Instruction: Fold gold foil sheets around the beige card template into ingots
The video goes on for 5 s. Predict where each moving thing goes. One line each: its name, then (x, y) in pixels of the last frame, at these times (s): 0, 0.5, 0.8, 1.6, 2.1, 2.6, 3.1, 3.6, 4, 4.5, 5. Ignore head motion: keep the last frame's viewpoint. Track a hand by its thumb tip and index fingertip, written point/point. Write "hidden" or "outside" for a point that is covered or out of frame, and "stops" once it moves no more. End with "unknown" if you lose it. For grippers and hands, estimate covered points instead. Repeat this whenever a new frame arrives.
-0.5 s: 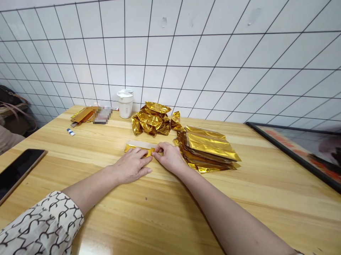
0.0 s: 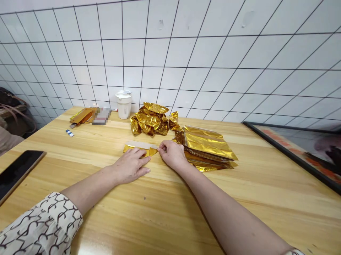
left hand: (149, 170)/(151, 160) (149, 170)/(151, 160) (149, 170)/(150, 159) (150, 170)/(150, 161) (146, 168)/(148, 162) (124, 152)/(128, 154) (123, 154)/(131, 151) (121, 156)/(134, 151) (123, 156)/(129, 159) (126, 154)/(132, 157) (132, 150)/(138, 147)
right hand: (159, 148)/(158, 151) (155, 149)/(156, 148) (154, 149)/(154, 148) (149, 150)/(152, 151) (150, 150)/(148, 153) (143, 158)/(143, 160) (137, 163)/(137, 157) (141, 158)/(145, 162) (140, 160)/(144, 161) (137, 166)/(140, 161) (136, 168)/(136, 157)

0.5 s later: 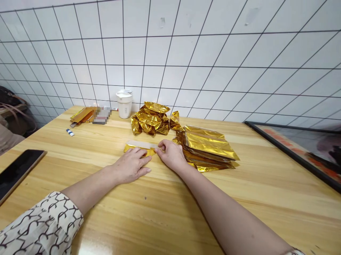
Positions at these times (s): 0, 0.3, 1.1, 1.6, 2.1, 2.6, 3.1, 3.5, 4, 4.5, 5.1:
left hand: (150, 170)/(152, 159) (150, 170)/(151, 159) (151, 170)/(151, 161) (147, 168)/(149, 161) (124, 151)/(129, 153) (123, 153)/(132, 151) (122, 156)/(134, 151) (124, 156)/(130, 159) (127, 154)/(132, 156) (133, 150)/(139, 146) (131, 148)/(133, 145)
right hand: (156, 148)/(157, 148) (155, 149)/(155, 147) (150, 149)/(152, 151) (150, 150)/(148, 153) (144, 157)/(143, 160) (138, 162)/(138, 156) (142, 157)/(146, 162) (141, 159)/(144, 160) (138, 165)/(141, 160) (137, 167)/(137, 157) (136, 168)/(136, 157)

